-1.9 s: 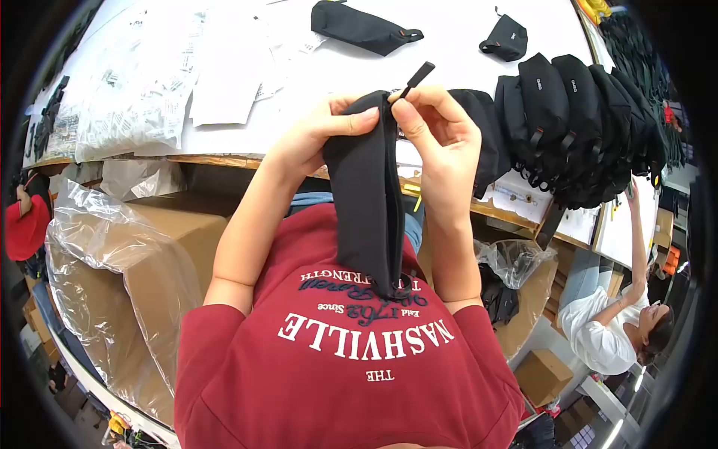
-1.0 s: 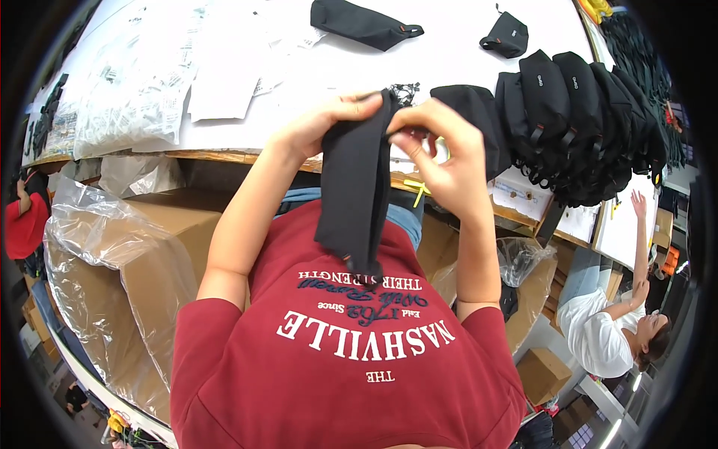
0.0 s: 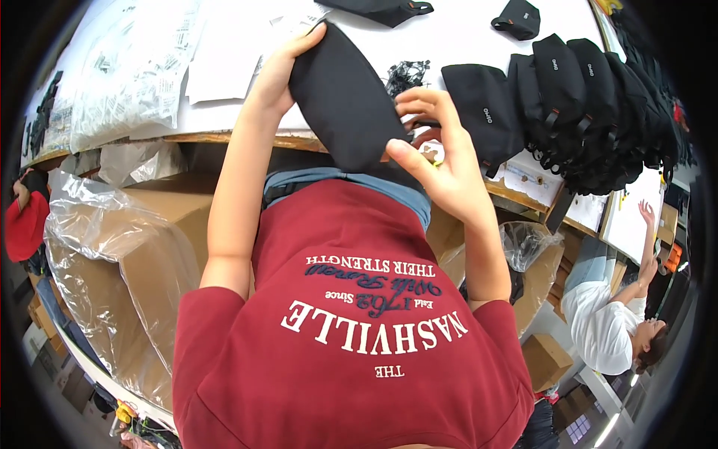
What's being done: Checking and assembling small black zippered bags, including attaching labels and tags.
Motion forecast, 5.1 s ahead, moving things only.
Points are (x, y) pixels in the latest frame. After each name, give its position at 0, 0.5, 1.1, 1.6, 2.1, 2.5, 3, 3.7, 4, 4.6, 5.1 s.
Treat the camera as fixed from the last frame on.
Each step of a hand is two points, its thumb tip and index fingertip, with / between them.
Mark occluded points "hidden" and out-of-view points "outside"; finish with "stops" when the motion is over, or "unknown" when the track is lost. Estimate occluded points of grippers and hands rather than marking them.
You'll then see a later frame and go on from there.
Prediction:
black zippered pouch: (346, 99) (371, 134) (378, 127) (519, 93) (521, 106) stops
black zippered pouch: (376, 9) (376, 9) (376, 9) (376, 9) (376, 9) (376, 9) (376, 9) (376, 9) (376, 9) outside (387, 26)
black and white folded hang tag: hidden hidden hidden hidden hidden (227, 75) (259, 45) (351, 94) (349, 134) (417, 144) (441, 138)
thin black tag string: hidden hidden hidden hidden hidden hidden (453, 28) (379, 78) (377, 108) (419, 113) (424, 107)
left hand: (317, 31)/(332, 35) (318, 121)/(312, 77) (314, 85)/(326, 81) (285, 83)/(270, 60) (254, 78)/(216, 53) (252, 75)/(212, 50) (277, 67)/(241, 23) (351, 107)/(351, 84) (342, 90)/(361, 93) (413, 22)/(411, 19) (390, 58)/(392, 43)
right hand: (389, 143)/(405, 101) (418, 133)/(396, 137) (432, 151)/(434, 127) (543, 134)/(551, 123) (430, 105)/(436, 97) (370, 84)/(377, 85) (447, 35)/(449, 36) (380, 91)/(390, 83) (379, 112)/(387, 108) (426, 118)/(419, 119) (430, 111)/(426, 110)

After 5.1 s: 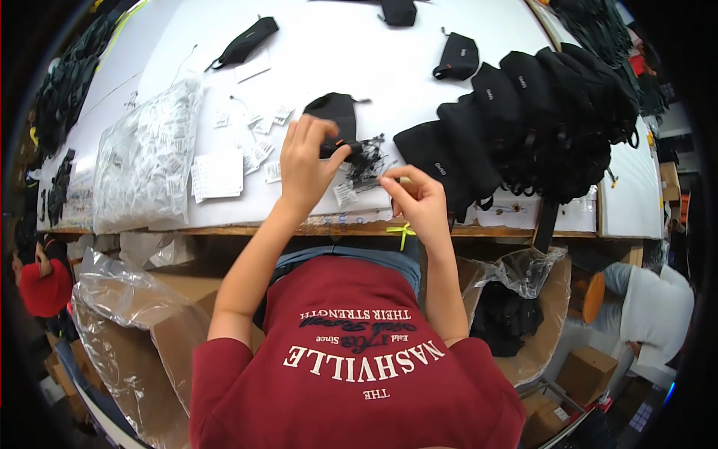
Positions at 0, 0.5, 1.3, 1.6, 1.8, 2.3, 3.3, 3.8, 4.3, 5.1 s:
black zippered pouch: (332, 118) (324, 146) (321, 153) (322, 152) (322, 152) (324, 162) (325, 210) (323, 221) (324, 243) (330, 297)
black and white folded hang tag: (398, 202) (381, 202) (346, 202) (349, 205) (353, 210) (360, 219) hidden hidden (381, 257) (420, 165)
thin black tag string: (378, 180) (339, 177) (356, 184) (354, 185) (353, 190) hidden hidden hidden hidden (394, 242)
left hand: (342, 144)/(339, 133) (327, 182)/(327, 177) (346, 191)/(343, 189) (349, 192)/(346, 190) (349, 195)/(346, 193) (339, 222)/(336, 219) (308, 220)/(315, 204) (307, 227)/(317, 215) (297, 247)/(290, 235) (302, 324)/(311, 309)
right hand: (383, 182)/(381, 182) (346, 184)/(346, 180) (365, 182)/(368, 172) (359, 185)/(367, 176) (357, 187)/(363, 181) (352, 179)/(334, 187) (346, 221)/(359, 216) (340, 229)/(359, 222) (370, 285)/(351, 248) (436, 184)/(421, 185)

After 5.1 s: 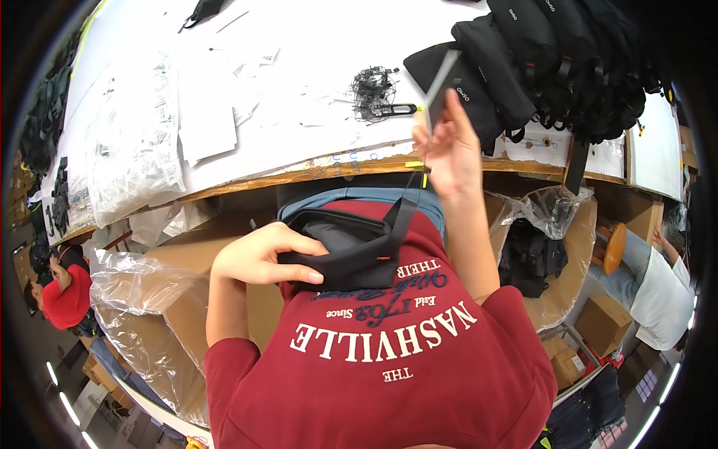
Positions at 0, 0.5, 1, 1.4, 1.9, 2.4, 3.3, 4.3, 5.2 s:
black zippered pouch: (346, 249) (342, 244) (330, 222) (342, 195) (331, 198) (322, 162) (335, 203) (314, 147) (355, 156)
black and white folded hang tag: (440, 90) (387, 99) (397, 96) hidden hidden hidden hidden hidden hidden
small white desiccant packet: hidden hidden hidden (304, 116) (306, 112) (305, 150) hidden hidden hidden
left hand: (316, 283)/(326, 265) (321, 280)/(325, 263) (314, 246)/(307, 226) (331, 213)/(334, 199) (314, 110)/(302, 97) (275, 126)/(254, 96) (327, 117)/(351, 104) (225, 89)/(263, 71) (271, 144)/(284, 138)
right hand: (460, 112)/(443, 112) (401, 108)/(381, 127) (408, 97)/(400, 119) (365, 203)/(381, 192) (374, 219)/(382, 204) (376, 195)/(379, 181) (362, 129)/(359, 110) (371, 158)/(364, 120) (401, 166)/(408, 142)

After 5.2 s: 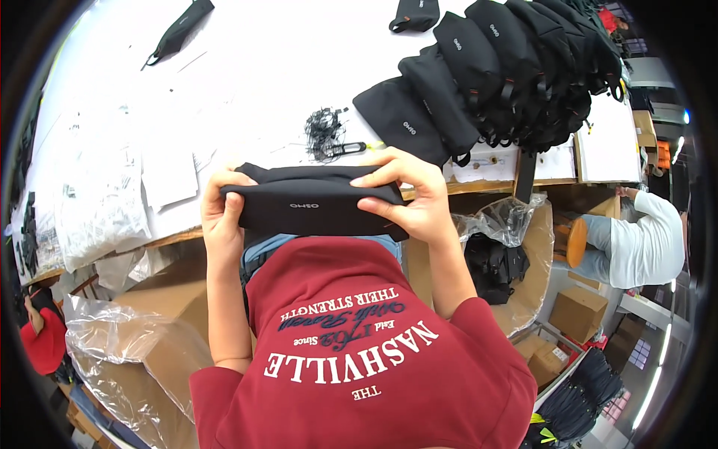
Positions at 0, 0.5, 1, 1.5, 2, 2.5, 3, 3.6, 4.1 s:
black zippered pouch: (314, 202) (471, 76) (464, 88) stops
black and white folded hang tag: hidden (177, 174) (170, 176) (175, 186) (252, 185) (268, 193) (278, 203) (281, 196) (288, 225)
thin black tag string: hidden hidden hidden hidden (409, 44) (435, 52) (303, 179) (301, 174) (301, 197)
left hand: (234, 192)/(245, 185) (190, 179)/(158, 169) (167, 184)/(138, 181) (181, 191)/(177, 192) (235, 186)/(219, 166) (248, 192)/(244, 161) (290, 197)/(281, 186) (290, 195)/(283, 189) (288, 188)/(294, 191)
right hand: (357, 205)/(362, 183) (479, 92)/(497, 79) (338, 155)/(341, 152) (319, 134)/(325, 131) (414, 52)/(423, 50) (424, 69)/(428, 68) (308, 185)/(314, 177) (305, 182)/(313, 176) (305, 198)/(308, 191)

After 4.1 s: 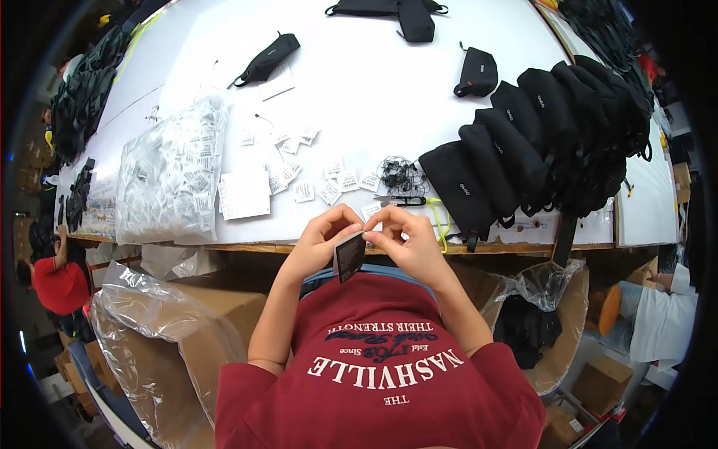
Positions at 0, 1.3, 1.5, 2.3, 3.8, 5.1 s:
black zippered pouch: (268, 58) (268, 58) (268, 58) (292, 36) (340, 191) (334, 196)
black and white folded hang tag: (349, 256) (403, 241) (416, 253) (402, 257) (376, 250) (358, 239)
left hand: (354, 224)/(359, 228) (277, 88)/(274, 77) (271, 84)/(267, 77) (281, 57)/(277, 41) (332, 248)/(338, 234) (347, 248)/(347, 246)
right hand: (368, 236)/(371, 230) (401, 222)/(398, 226) (413, 231)/(408, 234) (401, 236)/(398, 239) (368, 240)/(370, 236) (370, 240)/(368, 231)

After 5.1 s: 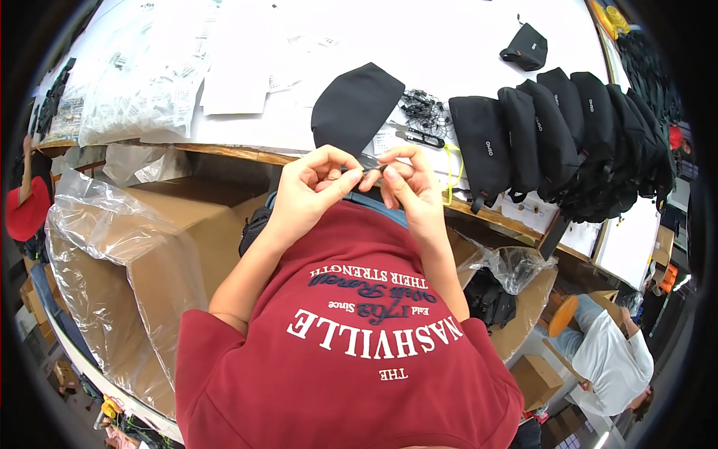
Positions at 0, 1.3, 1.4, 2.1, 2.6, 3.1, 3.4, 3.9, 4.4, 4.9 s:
black zippered pouch: (355, 109) (357, 107) (359, 106) (353, 145) (347, 160) (345, 171) (334, 167) (330, 176) (331, 166) (355, 182)
black and white folded hang tag: (370, 166) (382, 162) (385, 162) hidden hidden hidden hidden (419, 229) (446, 233) (518, 164)
thin black tag string: (372, 169) (379, 175) hidden hidden hidden hidden hidden (390, 176) (419, 179) (459, 183)
left hand: (354, 174)/(354, 171) (367, 182)/(365, 179) (380, 187)/(376, 182) (328, 134)/(350, 123) (320, 168)/(331, 154) (321, 170)/(335, 162) (307, 157)/(318, 146) (317, 170)/(308, 167) (314, 160)/(301, 158) (333, 183)/(327, 174)
right hand: (385, 172)/(384, 161) (402, 150)/(396, 151) (402, 139)/(393, 142) (365, 162)/(367, 157) (375, 171)/(376, 168) (365, 180)/(364, 180) (364, 220)/(354, 165) (388, 205)/(378, 188) (441, 225)/(434, 183) (528, 181)/(503, 174)

